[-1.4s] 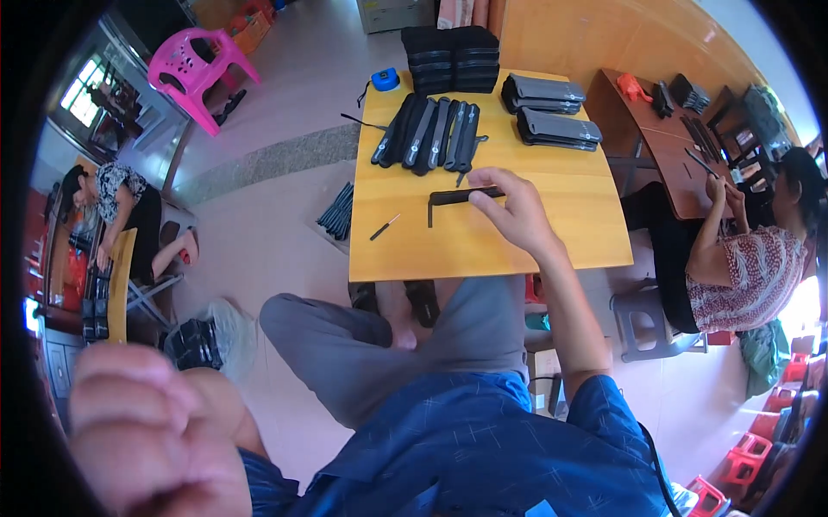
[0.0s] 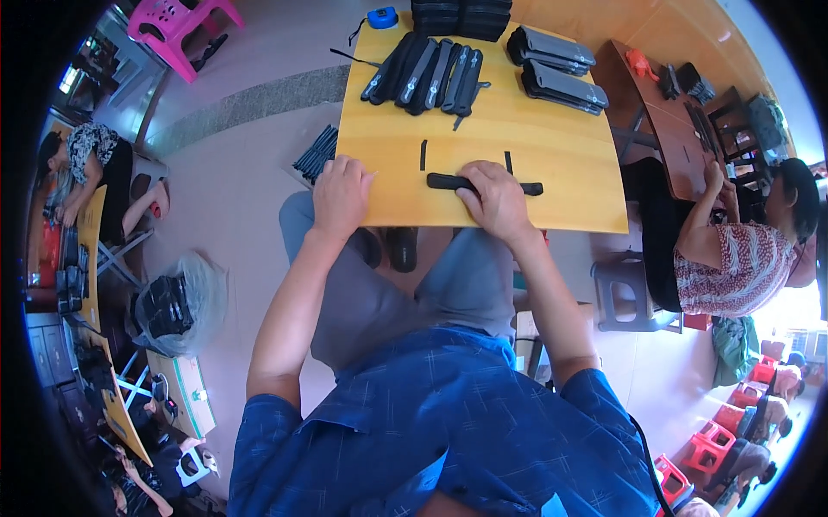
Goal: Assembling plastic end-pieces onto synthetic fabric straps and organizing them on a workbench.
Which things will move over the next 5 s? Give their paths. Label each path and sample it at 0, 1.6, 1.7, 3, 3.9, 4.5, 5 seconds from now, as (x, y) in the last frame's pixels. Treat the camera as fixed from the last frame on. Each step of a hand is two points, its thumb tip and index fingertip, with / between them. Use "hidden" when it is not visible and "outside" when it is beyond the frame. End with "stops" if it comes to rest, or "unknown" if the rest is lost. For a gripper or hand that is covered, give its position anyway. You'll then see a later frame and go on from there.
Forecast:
left hand: (367, 177)/(358, 174) (340, 193)/(333, 194) (336, 198)/(329, 198) (338, 190)/(332, 191) (422, 248)/(423, 249) (433, 255)/(437, 256) (426, 268)/(432, 269)

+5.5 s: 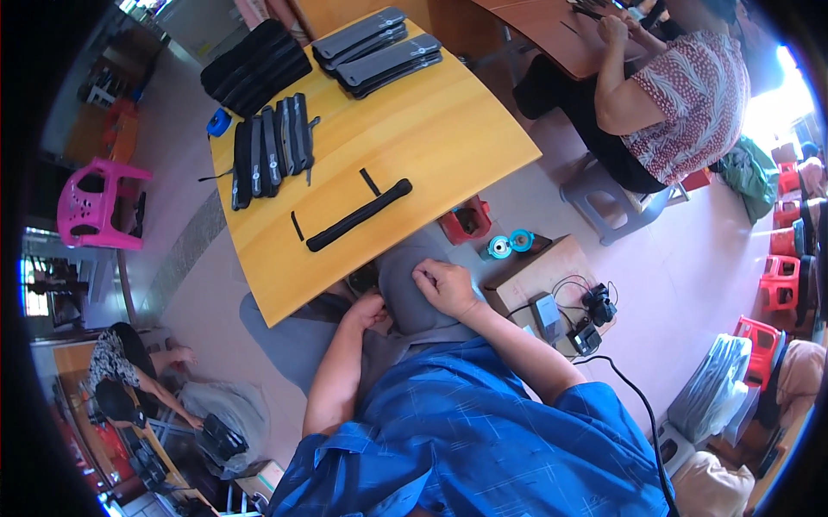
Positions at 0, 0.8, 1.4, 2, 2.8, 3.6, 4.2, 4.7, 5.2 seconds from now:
small awl with dark handle: hidden hidden hidden (379, 332) hidden hidden hidden (288, 253) (288, 253)
dark leather key pouch: hidden hidden hidden hidden hidden hidden (480, 235) (468, 279) (437, 301)
left hand: (394, 297)/(397, 294) (382, 300)/(386, 300) (377, 306)/(380, 306) (372, 332)/(373, 333) (370, 374)/(372, 373) (366, 351)/(366, 347) (300, 240)/(295, 228) (369, 299)/(365, 287) (434, 327)/(421, 309)
right hand: (417, 274)/(420, 272) (419, 267)/(421, 267) (436, 255)/(436, 256) (461, 232)/(461, 223) (424, 195)/(426, 188) (453, 205)/(457, 193) (482, 234)/(469, 238) (481, 246)/(437, 271) (444, 270)/(408, 282)

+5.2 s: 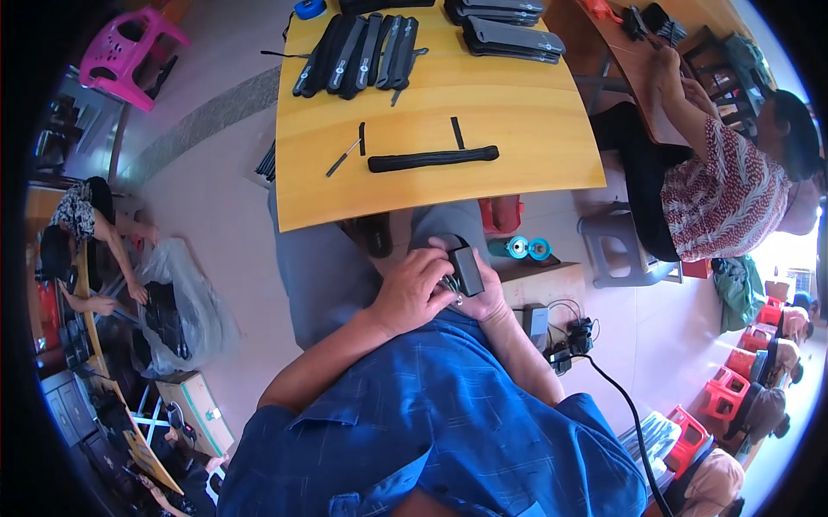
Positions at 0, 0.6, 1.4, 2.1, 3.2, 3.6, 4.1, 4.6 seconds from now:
dark leather key pouch: (463, 270) (443, 273) (426, 273) (433, 260) (438, 273) (435, 274) stops
left hand: (452, 294)/(450, 272) (437, 297)/(430, 285) (404, 256)/(406, 247) (422, 265)/(426, 244) (424, 262)/(427, 253) (419, 268)/(427, 258) (412, 260)/(420, 253) (410, 265)/(419, 256)
right hand: (479, 244)/(437, 241) (446, 255)/(430, 240) (443, 255)/(417, 266) (456, 246)/(424, 249) (453, 243)/(421, 253) (447, 244)/(422, 255) (440, 245)/(418, 255) (438, 246)/(417, 257)

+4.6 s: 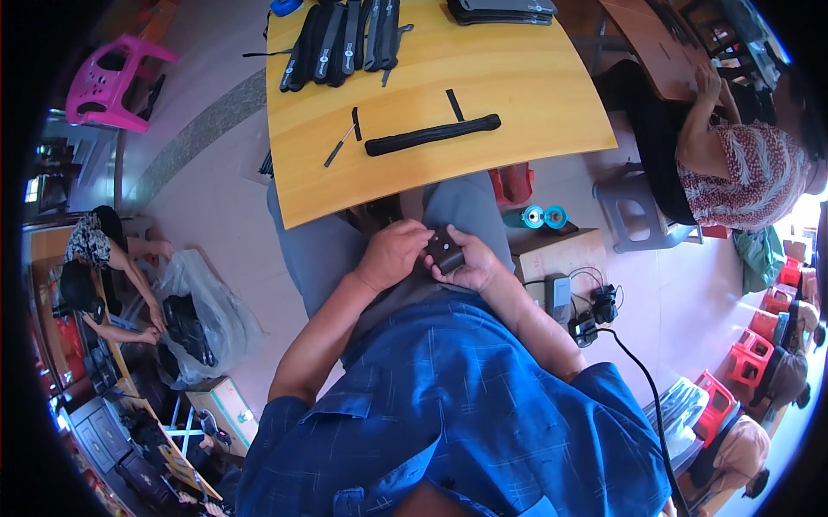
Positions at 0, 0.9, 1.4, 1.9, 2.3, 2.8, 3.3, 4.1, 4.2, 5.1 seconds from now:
grey and black fabric strap with logo: (433, 134) (433, 134) (433, 134) (433, 134) (433, 134) (433, 134) (433, 134) (433, 134) (426, 137) (436, 159)
small awl with dark handle: (338, 147) (338, 147) (338, 147) (338, 147) (338, 147) (338, 147) (338, 147) (338, 147) (335, 148) (361, 184)
dark leather key pouch: (444, 251) (444, 243) (518, 220) (491, 214) (503, 195) hidden hidden hidden hidden hidden
left hand: (422, 245)/(430, 234) (413, 243)/(427, 220) (376, 261)/(383, 249) (325, 258)/(331, 247) (325, 254)/(330, 241) (333, 250)/(336, 239) (331, 251)/(334, 241) (327, 162)/(318, 144) (338, 159)/(329, 144) (360, 188)/(358, 190)
right hand: (450, 223)/(429, 236) (452, 212)/(431, 223) (523, 206)/(517, 208) (495, 200)/(490, 201) (514, 185)/(499, 187) (511, 168)/(516, 162) (472, 201)/(467, 198) (409, 144)/(408, 125) (396, 146)/(395, 125) (396, 164)/(389, 150)

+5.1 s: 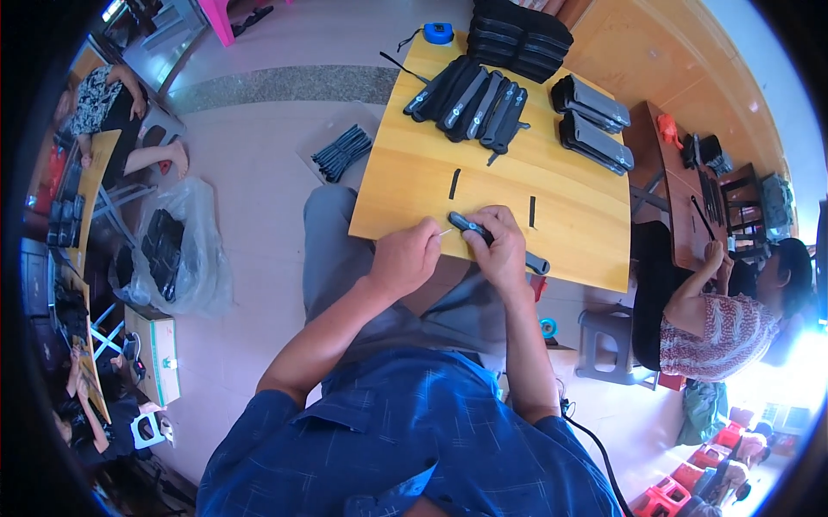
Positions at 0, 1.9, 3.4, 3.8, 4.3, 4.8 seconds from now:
left hand: (436, 237)/(434, 237) (456, 232)/(453, 215) (459, 225)/(462, 226) (452, 219)/(456, 220) (457, 220)/(452, 220) (472, 216)/(453, 222)

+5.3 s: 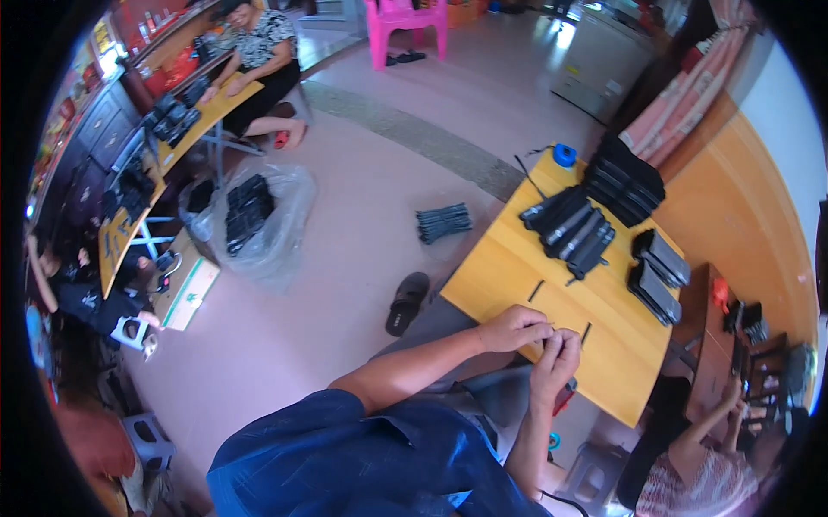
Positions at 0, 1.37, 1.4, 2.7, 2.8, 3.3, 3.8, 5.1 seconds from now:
grey and black fabric strap with logo: (554, 339) (554, 349) (555, 346) (497, 334) (500, 338) (508, 343) (528, 337) (530, 336)
thin black strap with loop end: hidden (636, 385) (638, 383) (629, 340) (632, 338) (642, 322) stops
left hand: (549, 331)/(543, 341) (501, 312)/(485, 332) (498, 309)/(482, 328) (446, 293)/(433, 312) (450, 295)/(436, 314) (463, 302)/(456, 319) (504, 302)/(496, 320) (496, 316)/(495, 310)
right hand: (558, 333)/(553, 340) (685, 404)/(672, 412) (685, 399)/(675, 404) (655, 357)/(661, 363) (649, 353)/(662, 354) (620, 327)/(638, 320) (510, 340)/(520, 317) (509, 325)/(515, 317)

